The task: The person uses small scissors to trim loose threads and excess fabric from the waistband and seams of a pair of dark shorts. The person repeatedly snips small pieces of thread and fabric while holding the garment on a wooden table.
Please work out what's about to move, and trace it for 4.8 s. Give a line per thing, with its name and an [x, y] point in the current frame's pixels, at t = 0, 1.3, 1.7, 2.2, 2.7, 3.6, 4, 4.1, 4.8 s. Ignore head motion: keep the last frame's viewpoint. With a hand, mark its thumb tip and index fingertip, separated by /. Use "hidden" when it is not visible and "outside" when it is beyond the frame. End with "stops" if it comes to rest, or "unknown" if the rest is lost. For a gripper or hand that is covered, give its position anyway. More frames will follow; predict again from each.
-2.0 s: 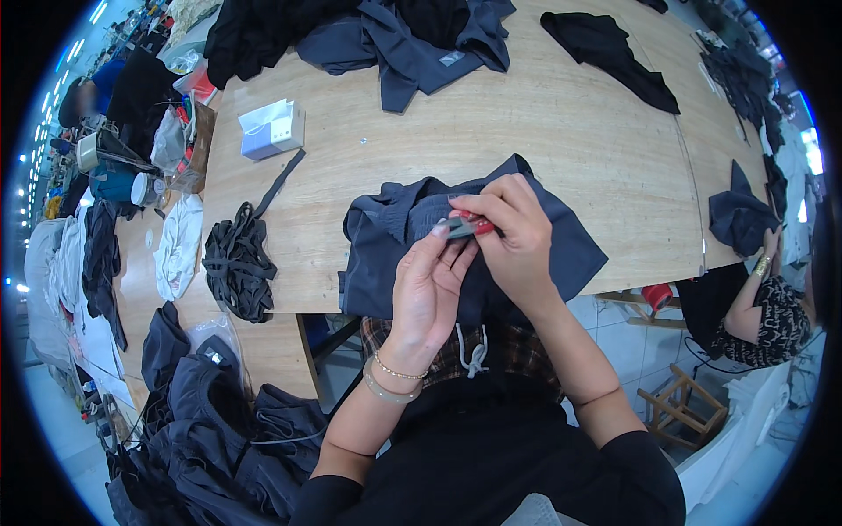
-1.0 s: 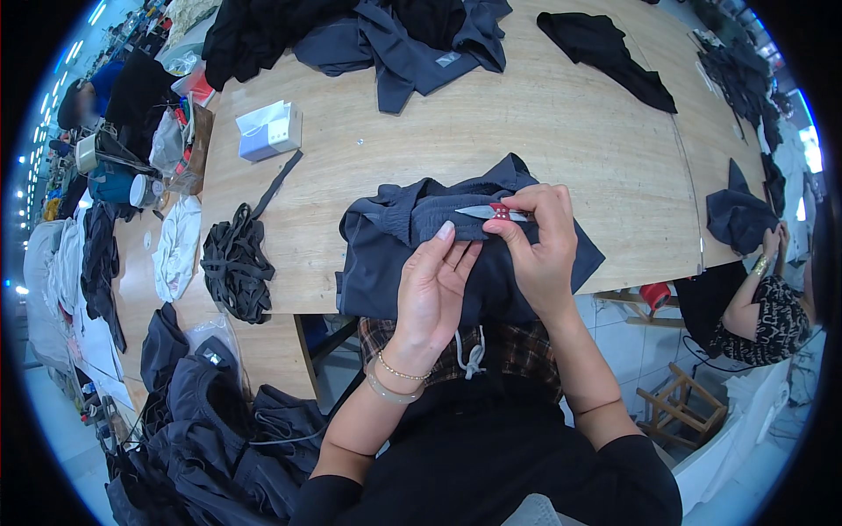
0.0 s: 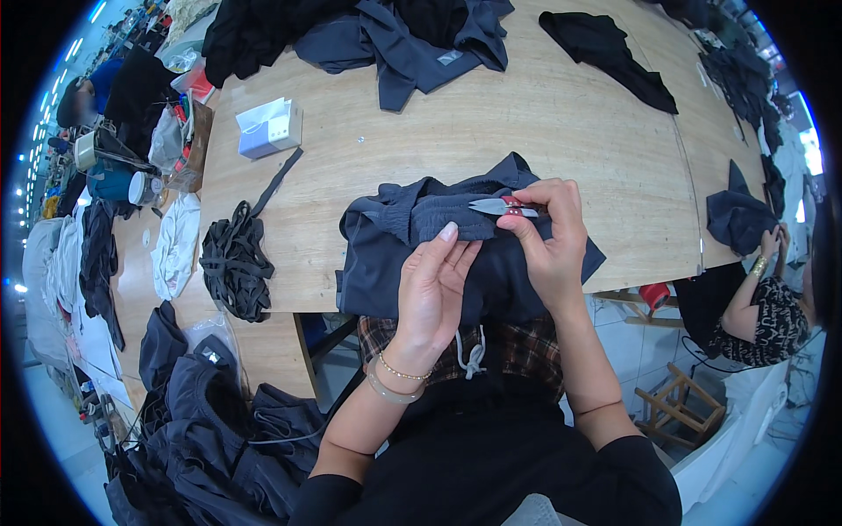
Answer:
small red thread snips: [507, 206] [532, 217] [602, 174] [540, 201] [513, 219] [481, 226] [490, 213] [494, 212] [516, 207]
left hand: [444, 231]/[460, 219] [380, 227]/[386, 220] [330, 220]/[347, 216] [382, 214]/[374, 219] [459, 246]/[455, 216] [461, 244]/[452, 214] [454, 242]/[451, 217] [454, 244]/[450, 219] [430, 220]/[433, 227]
right hand: [494, 217]/[515, 203] [525, 219]/[533, 211] [583, 172]/[575, 172] [528, 199]/[531, 208] [507, 226]/[516, 224] [483, 233]/[491, 225] [489, 219]/[485, 216] [517, 206]/[504, 201] [513, 214]/[504, 210]

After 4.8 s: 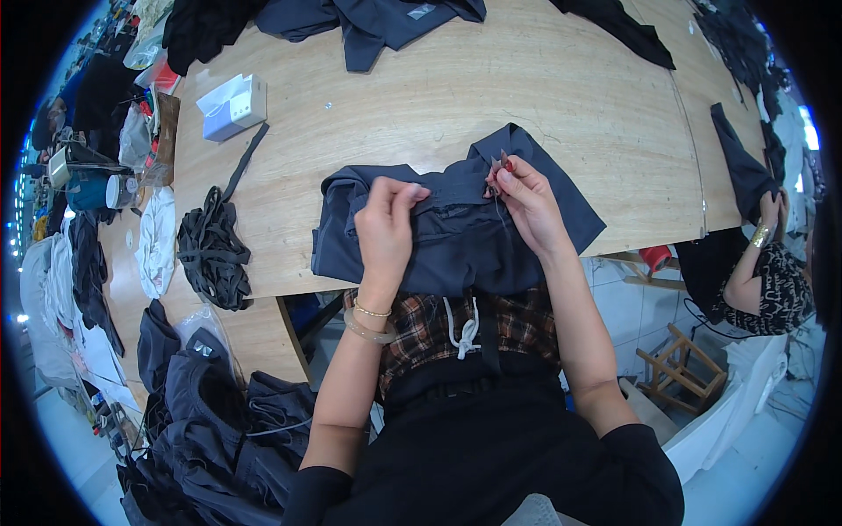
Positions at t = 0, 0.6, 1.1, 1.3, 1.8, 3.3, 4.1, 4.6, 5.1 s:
small red thread snips: [503, 164] [498, 171] [497, 169] [497, 169] [494, 166] [496, 172] [483, 185] [485, 184] [469, 189]
left hand: [406, 185]/[411, 192] [414, 180]/[406, 181] [402, 180]/[402, 184] [403, 181]/[394, 176] [434, 211]/[423, 203] [457, 208]/[446, 195] [439, 184]/[422, 173] [449, 208]/[446, 195] [444, 194]/[441, 189]
right hand: [499, 172]/[489, 169] [493, 178]/[488, 181] [493, 176]/[488, 179] [494, 176]/[489, 179] [494, 175]/[495, 167] [490, 182]/[499, 168] [479, 192]/[488, 180] [482, 193]/[489, 179] [473, 195]/[481, 182]

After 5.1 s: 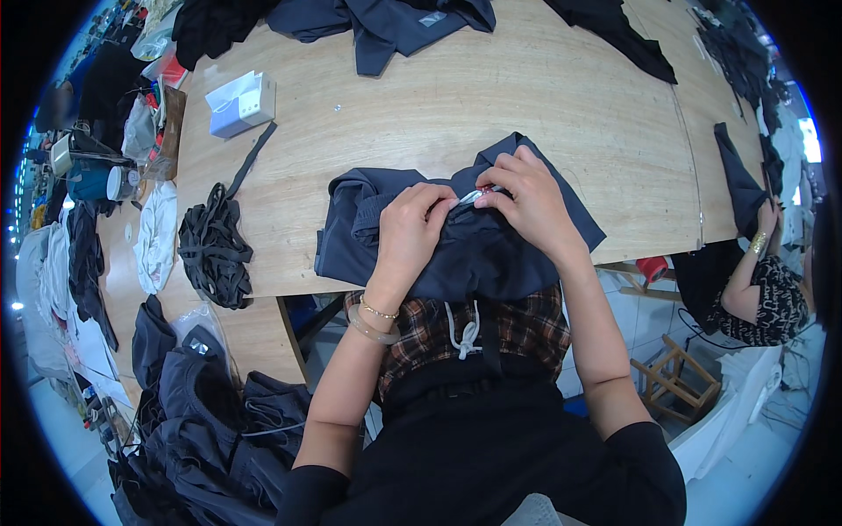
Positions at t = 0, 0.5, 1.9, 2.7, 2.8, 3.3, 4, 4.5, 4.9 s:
small red thread snips: [475, 196] [471, 196] [493, 221] [515, 219] [532, 215] [567, 176] [482, 199] [581, 138] [571, 138]
left hand: [450, 200]/[447, 194] [450, 200]/[447, 194] [472, 225]/[485, 230] [469, 232]/[462, 219] [464, 214]/[452, 194] [519, 324]/[513, 314] [444, 208]/[447, 218] [447, 242]/[455, 251] [369, 237]/[358, 208]
right hand: [479, 201]/[487, 189] [472, 201]/[482, 189] [500, 221]/[504, 231] [522, 218]/[523, 230] [540, 215]/[539, 230] [536, 179]/[534, 173] [455, 208]/[458, 192] [554, 132]/[547, 162] [574, 140]/[570, 145]

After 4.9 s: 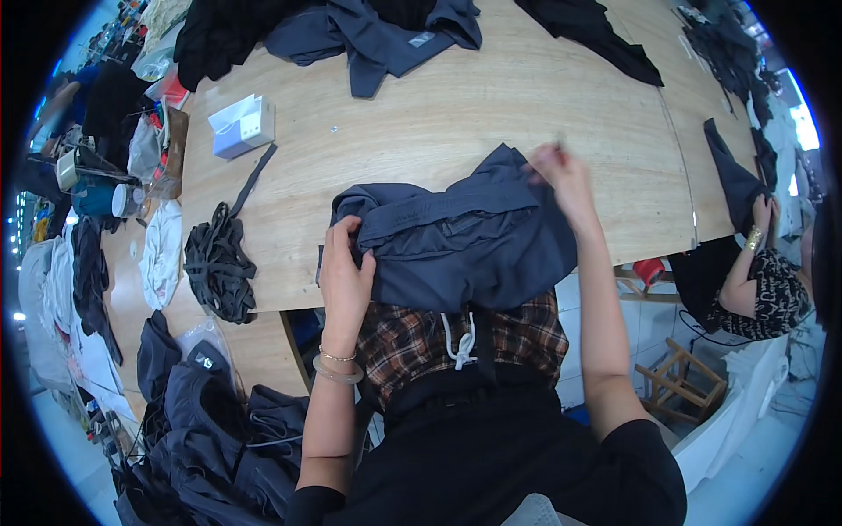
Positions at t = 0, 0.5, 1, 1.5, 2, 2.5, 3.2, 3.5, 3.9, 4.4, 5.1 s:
small red thread snips: [558, 150] [542, 207] [529, 178] [526, 184] [488, 153] [438, 175] [447, 155] [539, 160] [468, 187] [465, 189] [445, 221]
left hand: [367, 252]/[356, 224] [370, 217]/[367, 198] [373, 196]/[359, 180] [406, 165]/[403, 162] [410, 164]/[408, 153] [402, 150]/[399, 152] [360, 144]/[360, 149] [386, 212]/[380, 198] [431, 239]/[414, 223] [408, 223]/[400, 226] [411, 215]/[395, 210]
right hand: [560, 151]/[557, 156] [522, 202]/[525, 183] [512, 175]/[521, 176] [509, 181]/[519, 178] [481, 165]/[495, 154] [431, 186]/[448, 177] [448, 162]/[461, 156] [537, 172]/[539, 162] [462, 194]/[467, 190] [458, 199]/[465, 195] [445, 230]/[454, 216]

